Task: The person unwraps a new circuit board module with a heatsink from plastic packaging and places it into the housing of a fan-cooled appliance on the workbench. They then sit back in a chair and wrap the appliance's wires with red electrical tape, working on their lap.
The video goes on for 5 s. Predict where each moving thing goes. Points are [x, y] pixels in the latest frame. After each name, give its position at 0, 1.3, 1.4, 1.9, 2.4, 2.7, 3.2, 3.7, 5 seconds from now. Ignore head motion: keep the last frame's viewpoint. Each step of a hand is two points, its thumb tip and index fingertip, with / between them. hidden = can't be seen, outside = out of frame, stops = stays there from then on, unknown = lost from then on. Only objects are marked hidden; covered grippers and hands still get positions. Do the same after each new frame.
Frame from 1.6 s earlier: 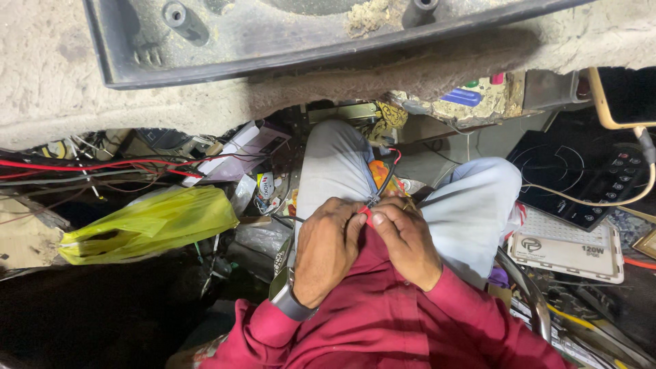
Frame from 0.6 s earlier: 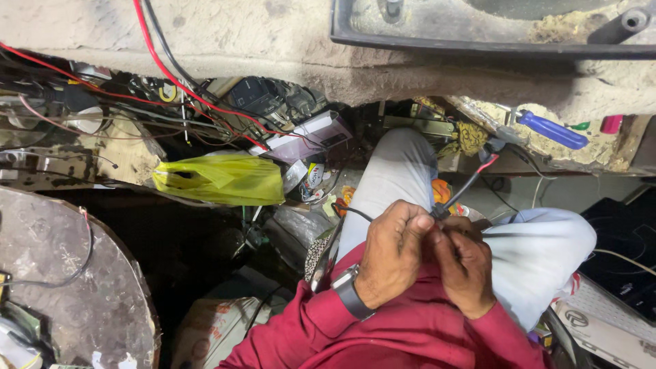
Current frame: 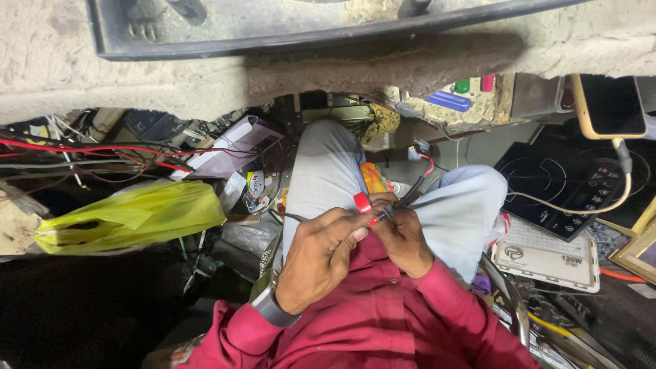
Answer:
red electrical tape roll: [363, 202] [377, 235] [375, 232] [364, 229] [377, 240] [371, 250] [360, 229] [351, 210] [368, 221]
black power cable with red and black leads: [393, 208] [376, 213] [377, 212] [366, 213] [358, 209] [344, 215] [367, 213] [364, 204] [370, 194]
left hand: [357, 232]/[370, 214] [354, 233]/[365, 211] [355, 233]/[367, 212] [352, 223]/[361, 219] [359, 217]/[353, 219] [347, 222]/[350, 228] [357, 238]/[360, 207] [356, 233]/[345, 209] [355, 219]/[352, 197]
right hand: [370, 217]/[365, 217] [412, 212]/[410, 216] [387, 233]/[398, 227] [357, 242]/[363, 231] [353, 238]/[360, 235] [350, 243]/[363, 251] [364, 227]/[370, 233] [355, 216]/[347, 215] [375, 210]/[372, 209]

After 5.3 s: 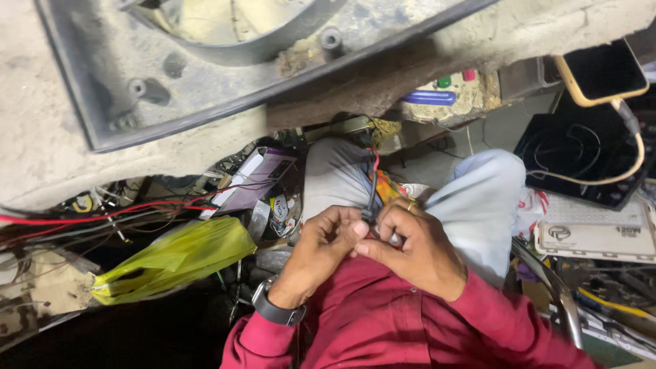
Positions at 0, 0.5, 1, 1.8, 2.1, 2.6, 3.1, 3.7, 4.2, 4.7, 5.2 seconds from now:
red electrical tape roll: hidden hidden hidden [353, 173] [334, 186] [354, 227] [365, 210] hidden hidden [345, 187] [347, 189]
black power cable with red and black leads: [368, 215] [328, 206] [357, 213] [389, 198] [387, 202] [371, 190] [366, 186] [352, 194] [369, 193] [382, 192] [371, 188]
left hand: [360, 229]/[364, 222] [331, 218]/[337, 219] [356, 229]/[357, 217] [346, 248]/[365, 208] [350, 244]/[348, 206] [344, 222]/[343, 200] [347, 213]/[343, 185] [350, 197]/[357, 205] [351, 230]/[360, 188] [346, 243]/[355, 184] [357, 218]/[326, 171]
right hand: [363, 245]/[388, 236] [353, 225]/[362, 232] [373, 223]/[365, 219] [367, 198]/[359, 188] [363, 205]/[353, 194] [355, 191]/[356, 161] [359, 232]/[372, 224] [353, 228]/[371, 241] [364, 212]/[370, 229] [364, 201]/[356, 190] [364, 207]/[352, 191]

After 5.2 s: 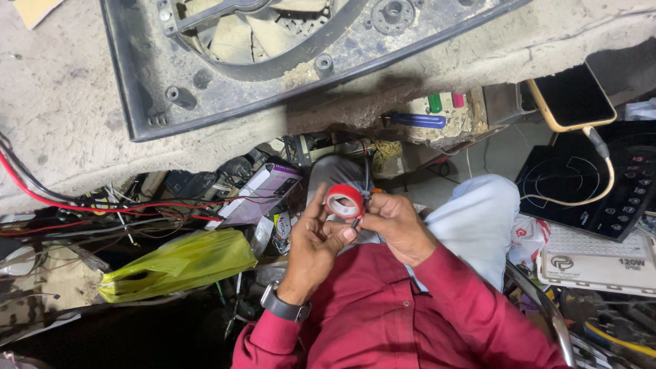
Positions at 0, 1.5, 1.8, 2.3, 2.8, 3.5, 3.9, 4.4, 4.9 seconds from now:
red electrical tape roll: [344, 203] hidden hidden [353, 223] [336, 218] hidden hidden [365, 256] [363, 239]
black power cable with red and black leads: [367, 203] [343, 202] [362, 202] [379, 222] [372, 220] [358, 206] [369, 225] [379, 249] [388, 243]
left hand: [352, 230]/[326, 185] [341, 212]/[350, 223] [355, 234]/[358, 218] [355, 247]/[339, 239] [350, 244]/[330, 207] [349, 236]/[350, 225] [357, 245]/[354, 257] [359, 278]/[366, 295] [365, 269]/[374, 281]
right hand: [360, 221]/[349, 206] [353, 231]/[362, 251] [366, 225]/[368, 244] [364, 236]/[347, 230] [354, 225]/[359, 199] [356, 239]/[368, 242] [360, 256]/[371, 256] [376, 281]/[371, 274] [382, 259]/[375, 241]

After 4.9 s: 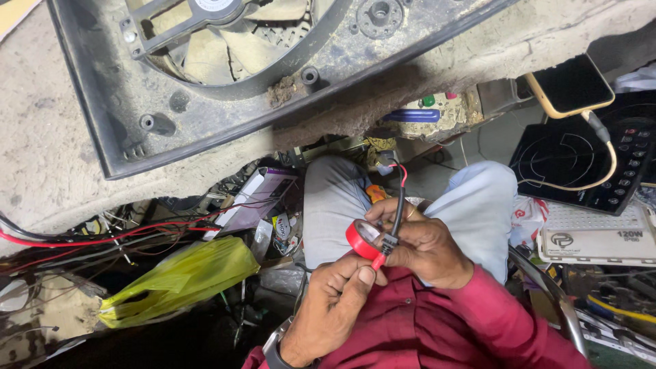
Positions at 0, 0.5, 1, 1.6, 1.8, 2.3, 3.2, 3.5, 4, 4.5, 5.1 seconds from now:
red electrical tape roll: [364, 240] [386, 257] [391, 250] [391, 251] [391, 252] [392, 253] [420, 274] [399, 255] hidden hidden [359, 251]
black power cable with red and black leads: [390, 243] [389, 229] [393, 235] [400, 247] [399, 252] [407, 250] [411, 243] [400, 239] [396, 259] [395, 279] [398, 252]
left hand: [368, 272]/[379, 282] [368, 253]/[375, 256] [379, 257]/[378, 252] [393, 270]/[384, 266] [398, 270]/[383, 275] [390, 272]/[395, 280] [385, 259]/[392, 263] [383, 261]/[383, 259] [390, 271]/[380, 283] [377, 298]/[379, 320] [387, 280]/[393, 294]
right hand: [385, 259]/[376, 240] [420, 261]/[381, 218] [394, 263]/[411, 240] [396, 263]/[409, 275] [400, 268]/[407, 273] [407, 267]/[391, 246] [426, 280]/[398, 229] [397, 267]/[402, 247] [395, 282]/[402, 282] [403, 293]/[407, 288] [384, 259]/[375, 246]

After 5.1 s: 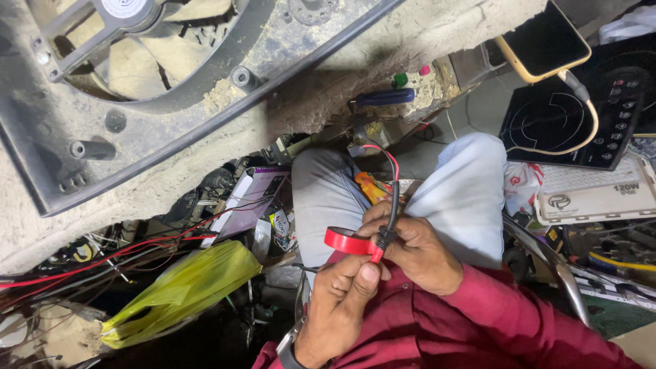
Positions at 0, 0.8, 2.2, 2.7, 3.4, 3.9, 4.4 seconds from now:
red electrical tape roll: [347, 241] [404, 263] hidden [349, 254] [378, 255] [379, 263] [379, 272]
black power cable with red and black leads: [384, 237] [392, 229] [388, 245] [388, 241] [369, 224] [380, 248] [358, 246]
left hand: [375, 267]/[385, 279] [374, 255]/[379, 241] [385, 281]/[380, 252] [379, 278]/[325, 222] [363, 262]/[360, 237] [377, 257]/[379, 264] [354, 253]/[367, 263]
right hand: [372, 246]/[363, 233] [392, 257]/[397, 208] [392, 257]/[393, 263] [372, 254]/[365, 247] [396, 250]/[397, 236] [373, 278]/[386, 279] [379, 277]/[396, 286]

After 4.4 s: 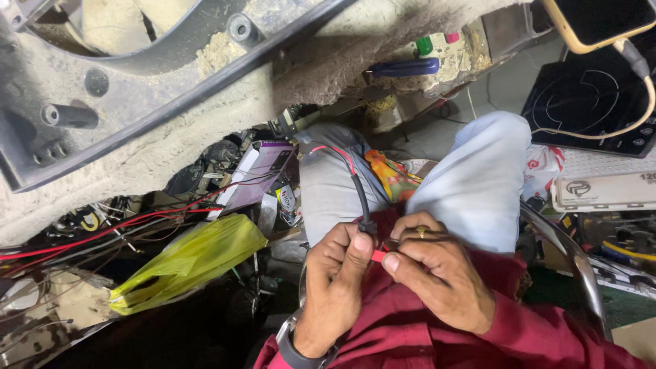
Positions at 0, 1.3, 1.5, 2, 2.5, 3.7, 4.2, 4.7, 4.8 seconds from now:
red electrical tape roll: [387, 255] [339, 242] [353, 254] [378, 252] [400, 249] [368, 212] [369, 261] [397, 246] [399, 236]
black power cable with red and black leads: [367, 228] [380, 215] [376, 204] [389, 196] [383, 221] [402, 213] [405, 217] [411, 210] [400, 210]
left hand: [363, 235]/[375, 246] [382, 261]/[341, 206] [378, 249]/[361, 213] [373, 229]/[373, 213] [375, 234]/[377, 232] [378, 250]/[369, 231] [385, 256]/[360, 222] [383, 248]/[371, 213] [379, 246]/[368, 214]
right hand: [386, 261]/[404, 271] [360, 230]/[352, 191] [359, 218]/[366, 181] [388, 235]/[397, 231] [380, 256]/[391, 258] [380, 228]/[375, 221] [387, 234]/[358, 183] [390, 189]/[380, 184] [414, 191]/[395, 191]

